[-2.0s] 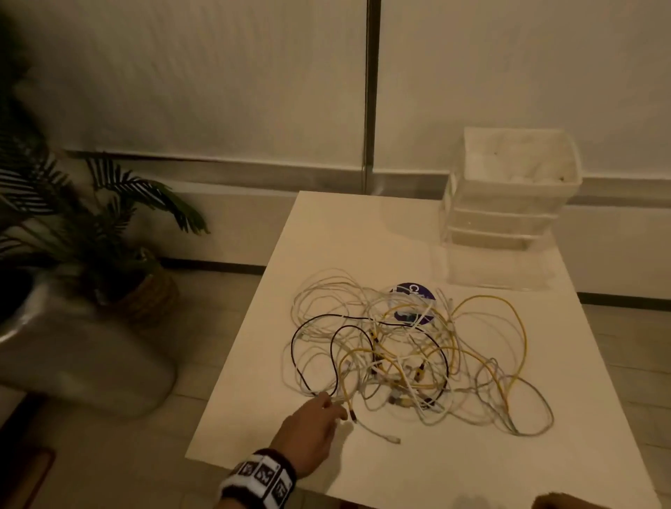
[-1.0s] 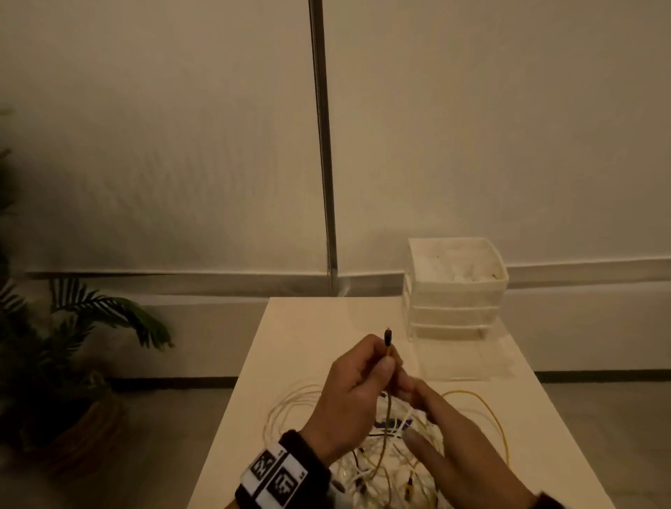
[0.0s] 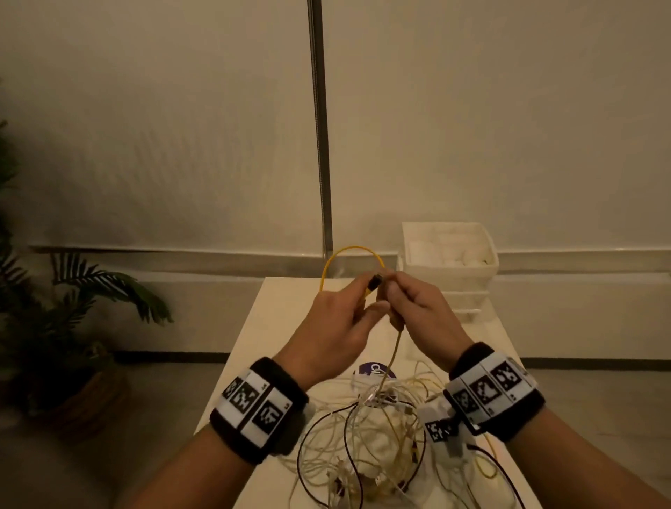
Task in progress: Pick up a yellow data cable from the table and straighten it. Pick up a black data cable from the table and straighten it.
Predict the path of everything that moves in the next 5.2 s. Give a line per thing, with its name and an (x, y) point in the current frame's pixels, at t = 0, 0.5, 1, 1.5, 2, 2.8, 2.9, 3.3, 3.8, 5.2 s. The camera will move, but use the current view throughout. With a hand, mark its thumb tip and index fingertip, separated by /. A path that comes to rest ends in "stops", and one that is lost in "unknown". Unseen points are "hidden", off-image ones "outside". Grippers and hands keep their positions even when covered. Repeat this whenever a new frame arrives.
yellow data cable: (354, 248) (385, 266) (380, 306) (351, 306) hidden hidden hidden outside outside outside
black data cable: (327, 415) (327, 415) (327, 415) (327, 415) (327, 415) (327, 415) (327, 415) (325, 485) (271, 506) hidden
left hand: (386, 300)/(388, 272) (351, 219)/(349, 217) (382, 296)/(395, 289) (312, 255)/(313, 269) unknown
right hand: (387, 282)/(377, 294) (404, 321)/(384, 316) (400, 293)/(387, 313) (401, 445)/(391, 477) unknown

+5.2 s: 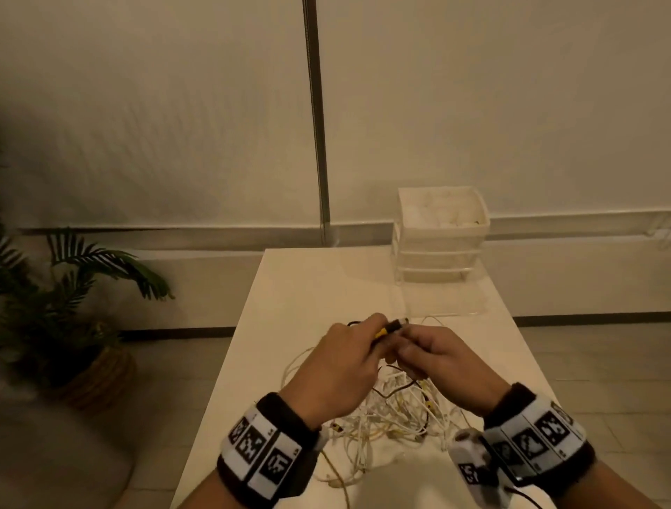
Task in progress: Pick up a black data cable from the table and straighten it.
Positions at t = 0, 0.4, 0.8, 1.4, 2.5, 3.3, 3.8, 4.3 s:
yellow data cable: (335, 472) (339, 439) (338, 462) (334, 433) (335, 429) (318, 455) hidden hidden
black data cable: (390, 394) (396, 279) (301, 258) (257, 233) (217, 288) (379, 358) hidden hidden
left hand: (396, 335)/(393, 346) (341, 244)/(352, 240) (387, 315)/(416, 272) (308, 228)/(314, 232) (305, 245)/(315, 242) (359, 316)/(366, 320) unknown
right hand: (395, 346)/(388, 361) (392, 338)/(384, 358) (400, 304)/(396, 323) (385, 343)/(374, 357) (391, 314)/(385, 328) (440, 396)/(427, 408) unknown

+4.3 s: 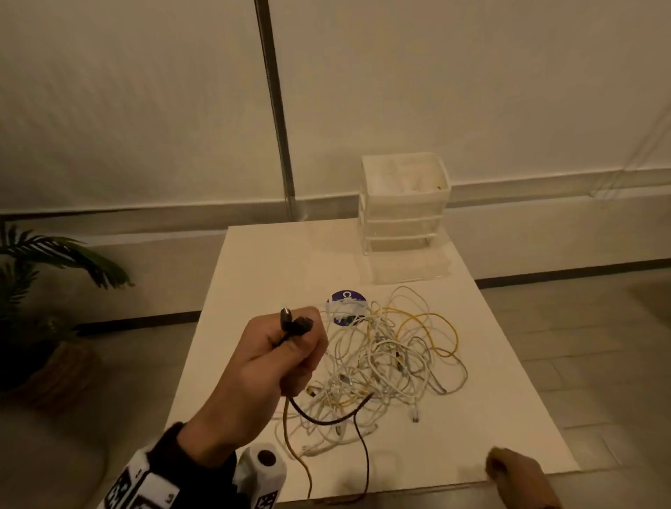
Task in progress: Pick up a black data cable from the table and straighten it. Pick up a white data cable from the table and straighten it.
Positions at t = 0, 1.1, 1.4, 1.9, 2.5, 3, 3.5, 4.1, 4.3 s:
yellow data cable: hidden (355, 432) (330, 410) (313, 388) (316, 382) (319, 359) (239, 416) (265, 401) (293, 247)
black data cable: hidden (405, 389) (376, 373) (358, 360) (361, 366) (336, 341) (263, 399) (263, 361) (292, 417)
white data cable: hidden (416, 339) (370, 295) (372, 314) (361, 339) (311, 271) (297, 324) (324, 241) (345, 265)

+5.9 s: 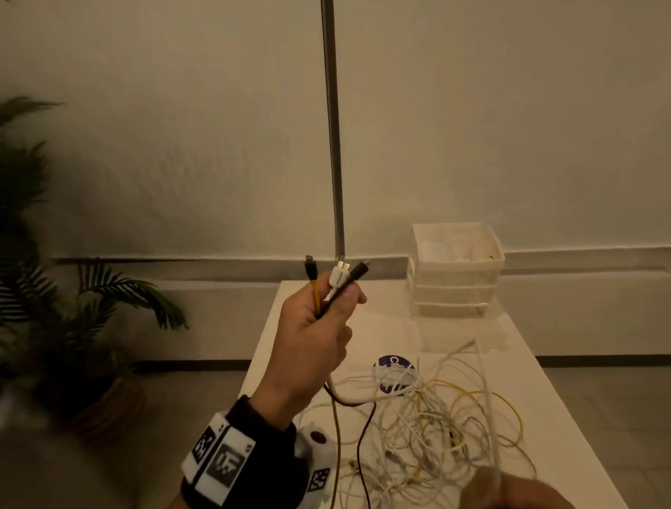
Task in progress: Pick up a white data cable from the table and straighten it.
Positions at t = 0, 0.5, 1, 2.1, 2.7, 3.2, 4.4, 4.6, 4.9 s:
yellow data cable: hidden hidden hidden outside (326, 443) (352, 308) (370, 338) (328, 496) (325, 482)
black data cable: hidden hidden hidden (327, 490) (357, 434) (393, 412) (377, 442) (367, 414) (353, 470)
white data cable: hidden hidden hidden outside (321, 310) (360, 282) (366, 485) (374, 462) (365, 445)
white data cable: hidden hidden hidden (378, 461) (416, 395) (377, 287) (424, 397) (374, 317) (382, 304)

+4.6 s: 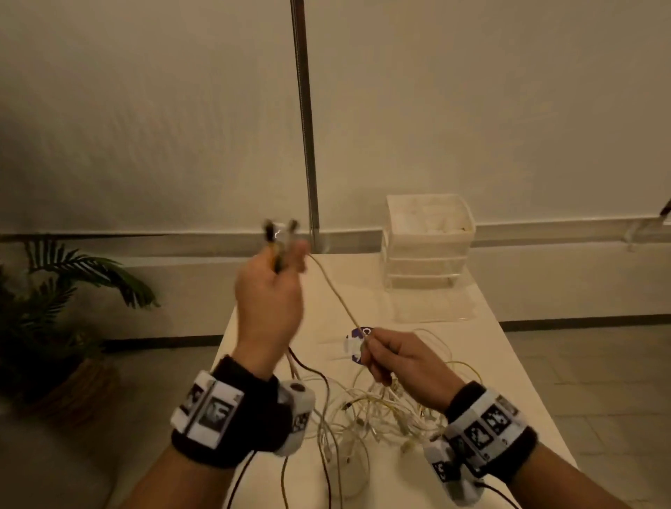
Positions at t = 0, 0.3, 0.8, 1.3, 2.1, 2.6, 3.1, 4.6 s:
yellow data cable: (283, 477) (280, 464) (298, 263) (281, 466) (277, 469) (272, 478) (272, 495) hidden
black data cable: (326, 394) (309, 450) (341, 389) (311, 453) (314, 392) (298, 401) (315, 418) hidden
white data cable: (331, 441) (323, 425) (333, 408) (321, 400) (317, 427) (314, 437) (322, 455) hidden
white data cable: (338, 294) (346, 280) (342, 287) (362, 237) (335, 316) (339, 270) (319, 246) hidden
left hand: (302, 238)/(309, 266) (303, 255)/(301, 231) (318, 249)/(328, 277) (295, 268)/(309, 258) (301, 279)/(309, 275) (277, 277)/(282, 266) (328, 300)/(341, 270) unknown
right hand: (370, 338)/(367, 363) (381, 330)/(383, 356) (364, 327)/(356, 348) (391, 287)/(382, 306) (357, 361)/(359, 382) (382, 314)/(376, 328) (357, 305)/(351, 324) unknown

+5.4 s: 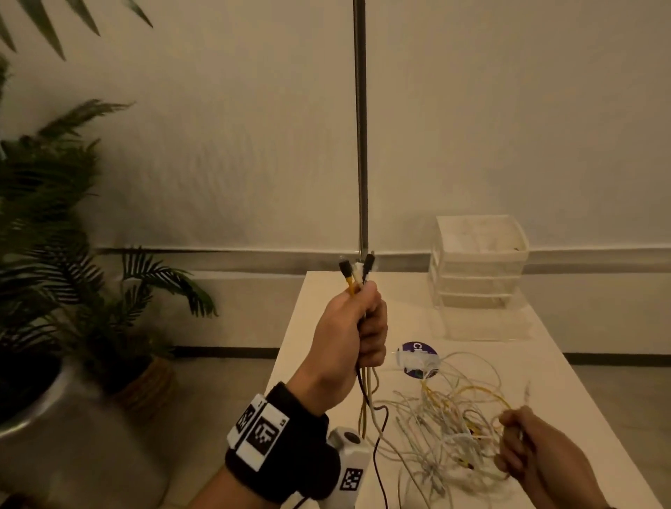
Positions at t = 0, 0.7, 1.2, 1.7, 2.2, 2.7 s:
yellow data cable: hidden (407, 406) (382, 279) (354, 411) (367, 441) (378, 454)
black data cable: hidden (431, 392) (412, 380) (373, 408) (410, 394) (419, 442)
white data cable: hidden (384, 259) (393, 378) (393, 392) (396, 417) (402, 427)
white data cable: (432, 437) (425, 277) (410, 298) (407, 293) (459, 373) (346, 287)

